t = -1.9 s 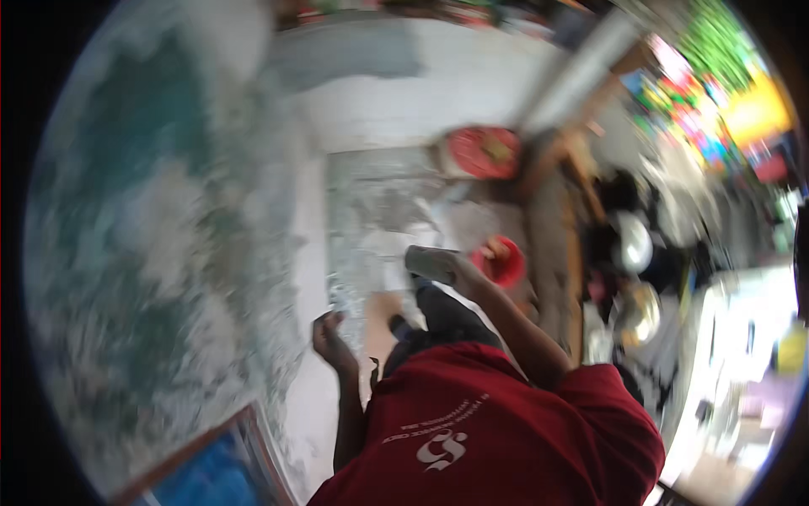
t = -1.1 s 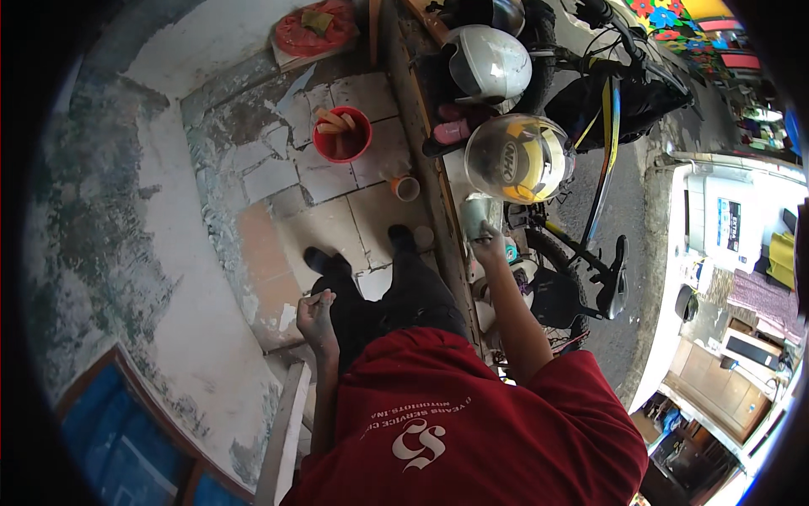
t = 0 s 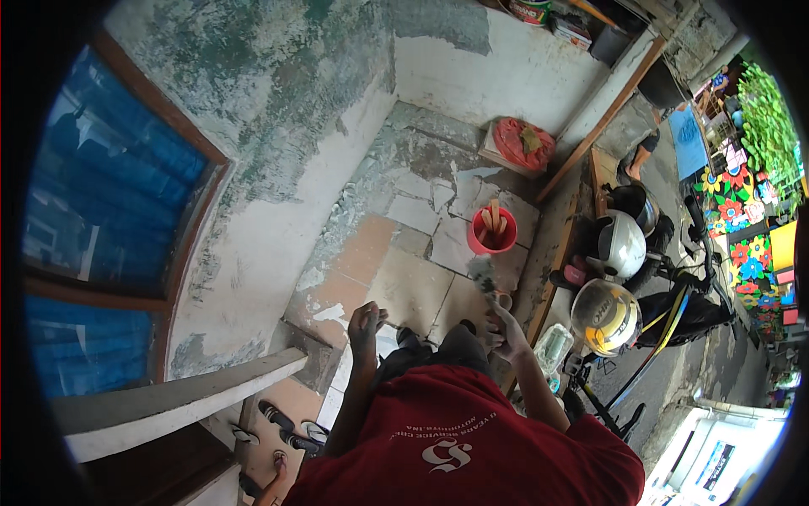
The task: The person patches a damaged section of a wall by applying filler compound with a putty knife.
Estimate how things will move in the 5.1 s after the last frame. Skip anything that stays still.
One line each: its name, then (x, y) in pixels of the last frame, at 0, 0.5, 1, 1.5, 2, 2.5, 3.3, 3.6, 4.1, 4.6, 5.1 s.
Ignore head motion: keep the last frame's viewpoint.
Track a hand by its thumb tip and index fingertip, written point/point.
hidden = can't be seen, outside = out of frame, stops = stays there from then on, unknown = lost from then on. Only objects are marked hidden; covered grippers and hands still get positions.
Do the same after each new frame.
metal putty knife: (485, 283) (384, 193) (399, 133) (509, 272) (531, 334) (488, 338) (380, 186) (362, 104) (327, 80) (317, 81) (330, 49)
clear plastic filler tub: (551, 349) (551, 349) (551, 349) (551, 349) (551, 349) (516, 299) (338, 159) (317, 120) (286, 69) (276, 69) (278, 56)
grey cylindrical roll: (555, 348) (555, 348) (555, 348) (555, 348) (555, 348) (521, 295) (320, 147) (301, 108) (271, 61) (261, 62) (264, 48)
left hand: (373, 307)/(375, 306) (389, 206)/(400, 201) (401, 144)/(409, 142) (422, 243)/(429, 246) (476, 338)/(470, 336) (462, 309)/(474, 310) (316, 182)/(319, 167) (302, 148)/(303, 141) (271, 91)/(280, 91) (257, 89)/(269, 89) (260, 78)/(272, 76)
right hand: (498, 306)/(493, 318) (417, 222)/(409, 242) (420, 165)/(423, 170) (510, 289)/(510, 296) (535, 350)/(536, 348) (509, 338)/(509, 331) (399, 179)/(393, 169) (375, 125)/(367, 103) (350, 90)/(330, 77) (343, 84)/(321, 77) (343, 53)/(329, 45)

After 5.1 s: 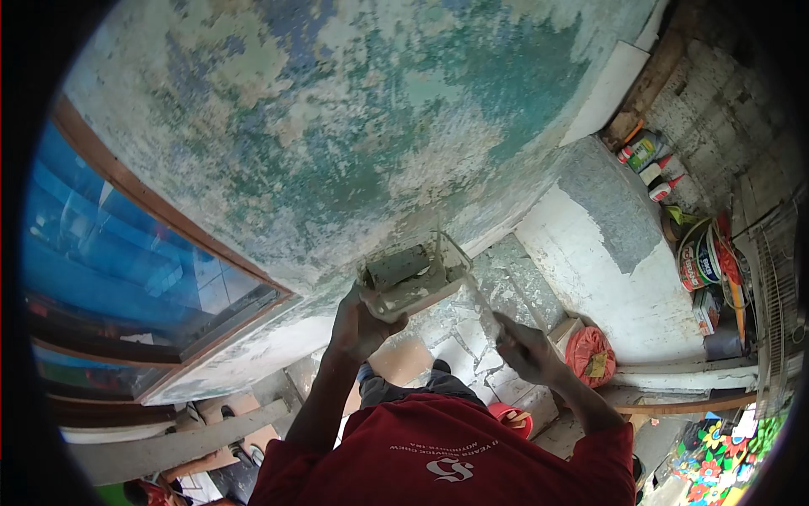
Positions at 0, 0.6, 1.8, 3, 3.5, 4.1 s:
metal putty knife: (488, 321) (471, 311) (507, 306) (475, 344) (457, 328) (477, 338)
clear plastic filler tub: (413, 275) (435, 278) (441, 291) (423, 273) (437, 278) (433, 281)
grey cylindrical roll: (398, 267) (422, 271) (428, 281) (410, 266) (425, 269) (423, 270)
left hand: (372, 287)/(391, 275) (393, 304)/(408, 286) (410, 316)/(398, 282) (379, 292)/(396, 280) (393, 299)/(407, 285) (389, 304)/(403, 288)
right hand: (498, 349)/(492, 313) (481, 324)/(474, 332) (512, 328)/(502, 338) (478, 353)/(485, 351) (461, 343)/(472, 338) (478, 350)/(487, 348)

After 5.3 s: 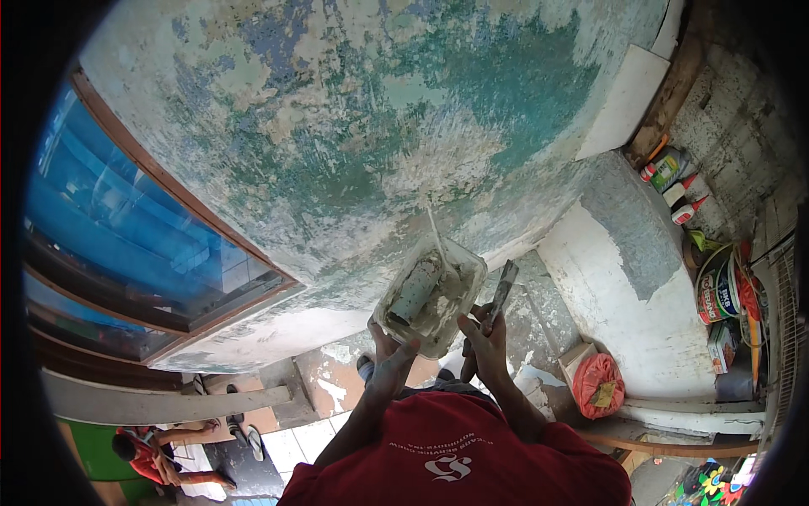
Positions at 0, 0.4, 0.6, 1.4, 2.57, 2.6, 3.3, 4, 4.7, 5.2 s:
metal putty knife: (499, 297) (513, 302) (512, 307) (499, 312) (481, 299) (480, 299) (460, 327) (470, 342) (467, 345) (458, 348)
clear plastic filler tub: (430, 295) (443, 308) (443, 314) (428, 315) (411, 282) (410, 282) (394, 284) (414, 305) (415, 318) (407, 314)
grey cylindrical roll: (415, 292) (425, 305) (427, 310) (414, 311) (400, 300) (398, 300) (377, 291) (398, 310) (411, 336) (406, 332)
left hand: (415, 338)/(393, 302) (369, 294)/(386, 293) (383, 263)/(395, 254) (398, 256)/(385, 226) (386, 302)/(410, 292) (385, 303)/(409, 292) (379, 313)/(368, 285) (430, 351)/(384, 305) (441, 362)/(402, 328) (433, 353)/(405, 332)
right hand: (462, 319)/(481, 315) (476, 327)/(493, 321) (476, 333)/(493, 326) (458, 337)/(478, 327) (503, 313)/(459, 330) (501, 311)/(458, 330) (445, 329)/(453, 320) (447, 343)/(455, 337) (447, 347)/(455, 345) (437, 346)/(448, 347)

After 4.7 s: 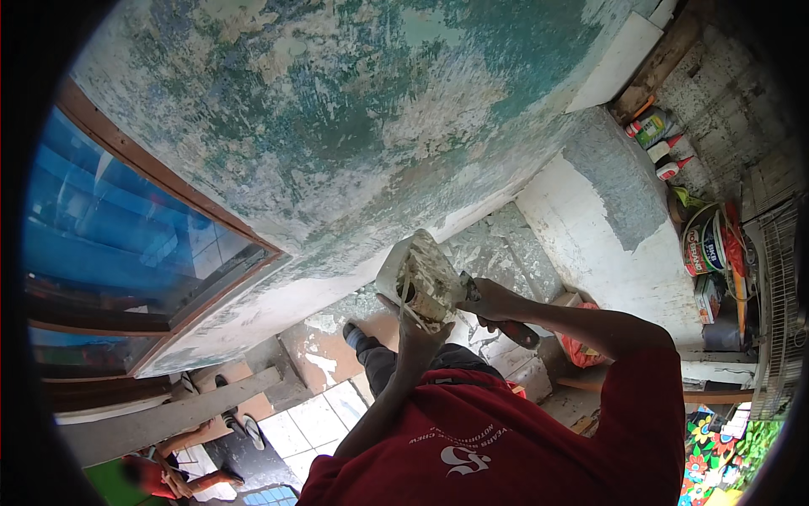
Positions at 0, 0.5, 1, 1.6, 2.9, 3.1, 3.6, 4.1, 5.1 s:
metal putty knife: (478, 301) (471, 305) (467, 304) (485, 305) (495, 317) (508, 307) (478, 298) (482, 319) (508, 294)
clear plastic filler tub: (421, 277) (411, 275) (409, 273) (405, 281) (427, 291) (427, 285) (440, 281) (431, 283) (411, 278)
left hand: (453, 321)/(409, 290) (443, 313)/(410, 294) (440, 309)/(397, 287) (437, 314)/(421, 293) (430, 329)/(443, 320) (432, 325)/(443, 308) (448, 322)/(450, 303) (425, 305)/(444, 304) (414, 303)/(420, 290)
right hand: (458, 305)/(465, 303) (450, 305)/(459, 305) (455, 309)/(465, 303) (476, 315)/(481, 304) (497, 336)/(488, 312) (516, 313)/(503, 312) (489, 297)/(478, 298) (496, 318)/(492, 311) (512, 291)/(496, 295)

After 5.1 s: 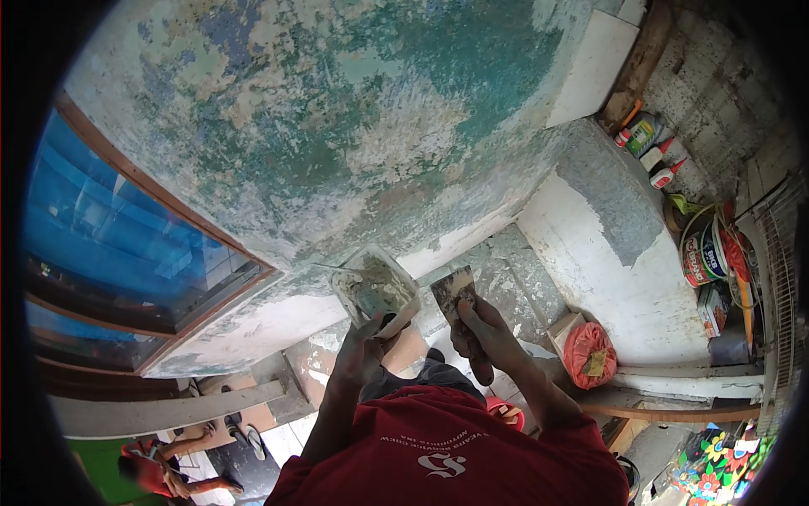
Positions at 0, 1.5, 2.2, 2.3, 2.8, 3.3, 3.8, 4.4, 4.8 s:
metal putty knife: (461, 307) (409, 498) outside outside outside (454, 502) (409, 409) (445, 300) (454, 242)
clear plastic filler tub: (375, 291) (354, 460) outside outside outside hidden hidden hidden hidden
grey cylindrical roll: (370, 301) (349, 463) outside outside hidden hidden hidden hidden hidden
left hand: (375, 313)/(388, 303) (361, 483)/(356, 440) outside outside outside (443, 505)/(447, 505) (408, 426)/(417, 425) (421, 292)/(427, 257) (415, 218)/(436, 218)
right hand: (463, 304)/(451, 308) (386, 500)/(393, 500) outside outside outside outside (407, 455)/(408, 446) (470, 344)/(479, 311) (467, 301)/(473, 268)

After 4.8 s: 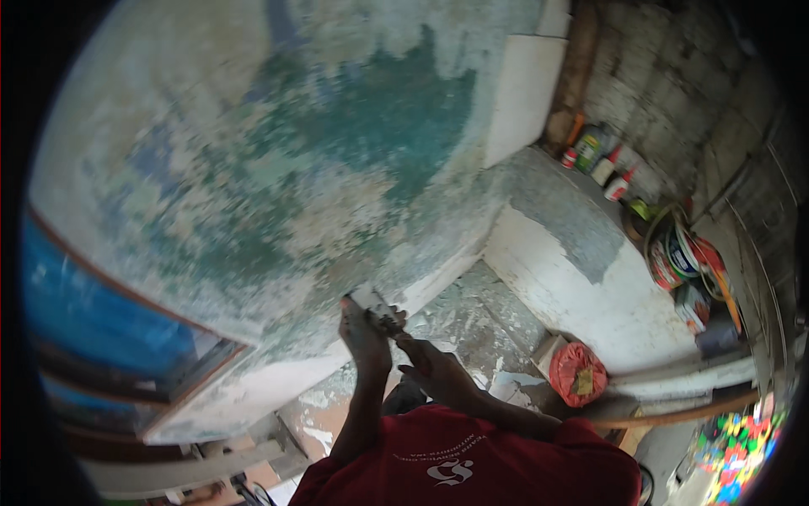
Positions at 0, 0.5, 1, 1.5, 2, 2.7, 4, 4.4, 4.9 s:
metal putty knife: (384, 316) (446, 272) (539, 232) (532, 211) (528, 200) (540, 238) (567, 274) stops
left hand: (344, 302)/(367, 296) (419, 254)/(432, 258) (508, 216)/(515, 215) (515, 199)/(518, 199) (508, 185)/(515, 187) (524, 233)/(535, 233) (563, 268)/(567, 268) (558, 269)/(562, 276) (551, 267)/(563, 272)
right hand: (404, 368)/(406, 337) (449, 321)/(460, 308) (541, 273)/(540, 267) (543, 246)/(540, 240) (536, 233)/(537, 229) (556, 254)/(552, 246) (577, 294)/(573, 284) (573, 302)/(568, 290) (572, 301)/(573, 284)

